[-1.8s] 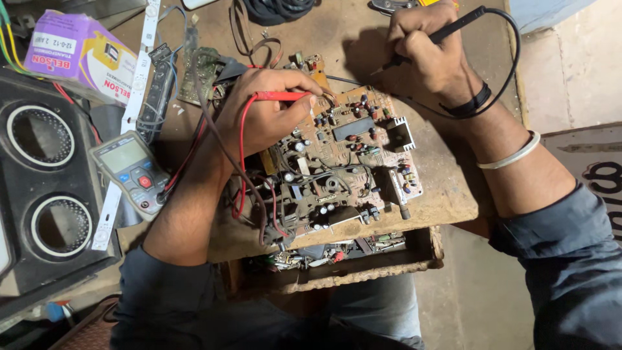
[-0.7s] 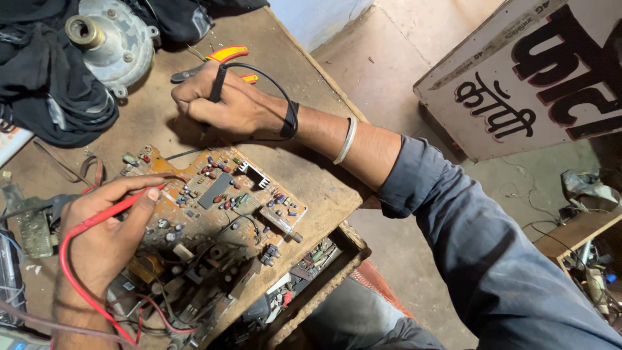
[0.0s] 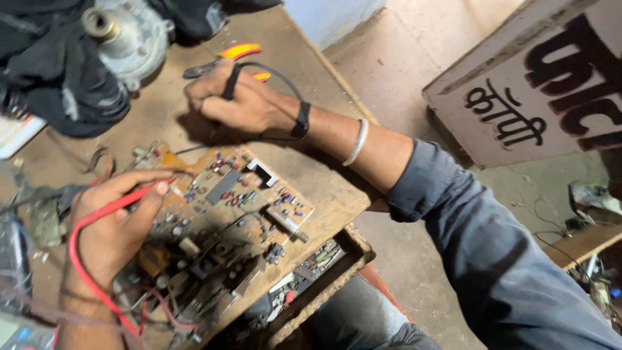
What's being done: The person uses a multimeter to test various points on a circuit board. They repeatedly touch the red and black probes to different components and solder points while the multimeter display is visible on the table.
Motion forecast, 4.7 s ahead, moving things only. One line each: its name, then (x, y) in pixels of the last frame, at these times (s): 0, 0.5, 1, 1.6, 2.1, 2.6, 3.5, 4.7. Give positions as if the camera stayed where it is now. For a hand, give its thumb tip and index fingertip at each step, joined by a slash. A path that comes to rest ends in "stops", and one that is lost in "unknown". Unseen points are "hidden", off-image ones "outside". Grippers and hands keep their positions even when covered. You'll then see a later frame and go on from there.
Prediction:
black multimeter probe: (230, 86) (226, 93) (202, 115) (217, 113) (218, 131) (224, 126) (226, 131) (212, 127)
right hand: (202, 106)/(221, 108) (209, 92)/(212, 109) (175, 129)/(180, 139) (204, 135)/(202, 129) (217, 166)/(211, 164) (225, 163)/(214, 161) (224, 172)/(213, 166) (200, 165)/(197, 157)

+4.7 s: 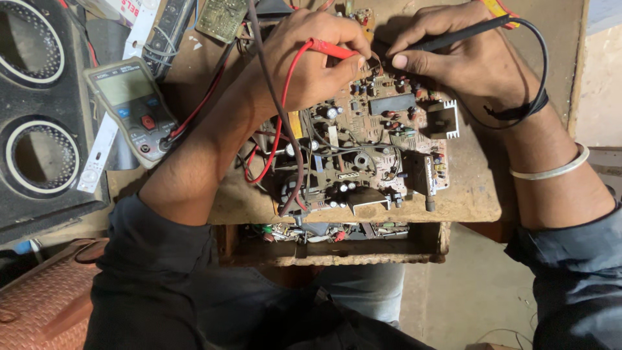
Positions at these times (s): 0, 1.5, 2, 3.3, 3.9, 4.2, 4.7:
black multimeter probe: (449, 38) (436, 72) (463, 37) (491, 39) (487, 37) (455, 24) (435, 36)
right hand: (396, 66)/(398, 55) (390, 100)/(397, 80) (401, 69)/(414, 60) (448, 41)/(429, 58) (448, 39)/(426, 46) (433, 27)/(424, 25) (392, 56)/(406, 43)

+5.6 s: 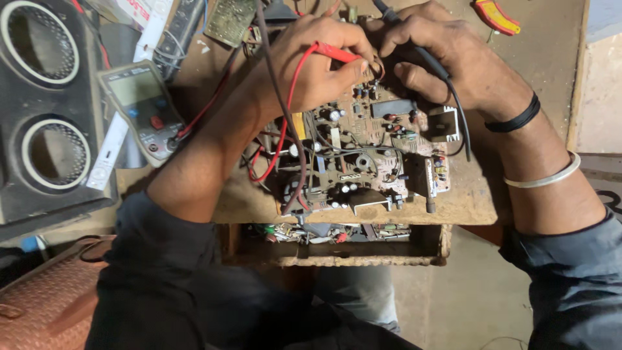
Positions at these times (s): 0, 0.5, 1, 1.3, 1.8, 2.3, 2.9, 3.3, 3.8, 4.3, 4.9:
black multimeter probe: (413, 44) (402, 25) (413, 3) (408, 11) (402, 4) (418, 1) (420, 0) (418, 7) (412, 11) (399, 8) (408, 11)
left hand: (360, 65)/(363, 60) (361, 64)/(359, 59) (365, 69)/(366, 57) (361, 68)/(359, 64) (363, 67)/(358, 67) (367, 72)/(354, 74) (369, 74)/(348, 77) (371, 76)/(352, 77) (368, 76)/(351, 76) stops
right hand: (400, 69)/(392, 51) (381, 54)/(388, 35) (385, 28)/(390, 20) (387, 35)/(400, 25) (371, 38)/(388, 16) (383, 36)/(399, 10) (388, 23)/(404, 13) (386, 24)/(395, 13) (379, 22)/(387, 15) (374, 31)/(382, 13) (381, 35)/(387, 15)

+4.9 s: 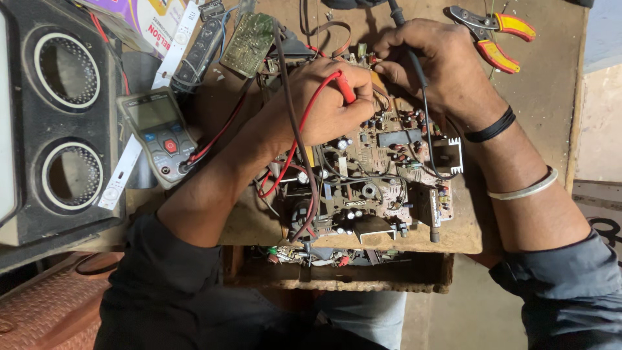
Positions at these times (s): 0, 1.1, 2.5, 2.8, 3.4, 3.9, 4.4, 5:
black multimeter probe: (409, 49) (396, 56) (407, 68) (406, 68) (407, 60) (414, 62) (401, 62) (402, 63)
right hand: (384, 69)/(390, 51) (380, 74)/(384, 62) (394, 71)/(389, 64) (389, 74)/(389, 62) (388, 77)/(393, 61) (389, 82)/(396, 64) (383, 79)/(390, 62) (383, 79)/(387, 58)

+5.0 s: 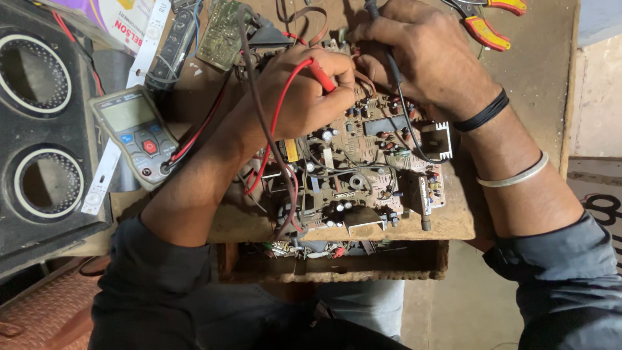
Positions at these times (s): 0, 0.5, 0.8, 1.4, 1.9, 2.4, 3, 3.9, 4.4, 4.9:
red multimeter probe: (322, 76) (322, 76) (322, 76) (323, 76) (327, 79) (319, 75) (311, 72) (301, 62) (318, 66) (320, 71)
black multimeter probe: (385, 45) (393, 40) (393, 43) (388, 39) (388, 37) (411, 32) (398, 45) (382, 61) (391, 67) (391, 63)
left hand: (349, 93)/(333, 95) (354, 93)/(340, 92) (352, 92)/(336, 93) (350, 93)/(339, 92) (354, 97)/(343, 94) (349, 94)/(340, 96) (345, 86)/(340, 89) (340, 65)/(335, 64) (343, 79)/(334, 84) (343, 83)/(335, 88)
right hand: (366, 64)/(368, 41) (364, 63)/(371, 36) (363, 55)/(374, 36) (366, 52)/(374, 42) (362, 39)/(373, 41) (379, 35)/(371, 28) (430, 23)/(417, 43) (403, 52)/(402, 63) (407, 63)/(393, 64) (388, 70)/(378, 66)

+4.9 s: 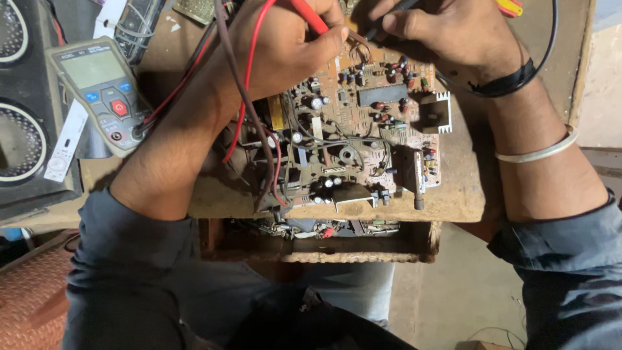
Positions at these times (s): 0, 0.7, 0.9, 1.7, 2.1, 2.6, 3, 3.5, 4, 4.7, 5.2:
red multimeter probe: (311, 17) (316, 25) (314, 19) (311, 16) (303, 23) (309, 31) (310, 30) (311, 32) stops
black multimeter probe: (394, 13) (396, 12) (390, 10) outside outside outside outside outside outside outside outside
left hand: (338, 33)/(328, 39) (341, 49)/(339, 43) (344, 45)/(342, 37) (340, 44)/(337, 42) (338, 47)/(336, 44) (342, 51)/(338, 48) (340, 52)/(338, 51) (342, 54)/(337, 52) (342, 55)/(337, 50) (343, 53)/(338, 51) (348, 58)/(343, 53)
right hand: (390, 21)/(379, 16) (392, 24)/(381, 17) (391, 19)/(377, 17) (379, 15)/(365, 9) (385, 35)/(381, 13) (386, 28)/(381, 22) (382, 26)/(384, 15) (385, 38)/(385, 21) (409, 23)/(404, 9) (423, 35)/(404, 30) (413, 38)/(398, 31)

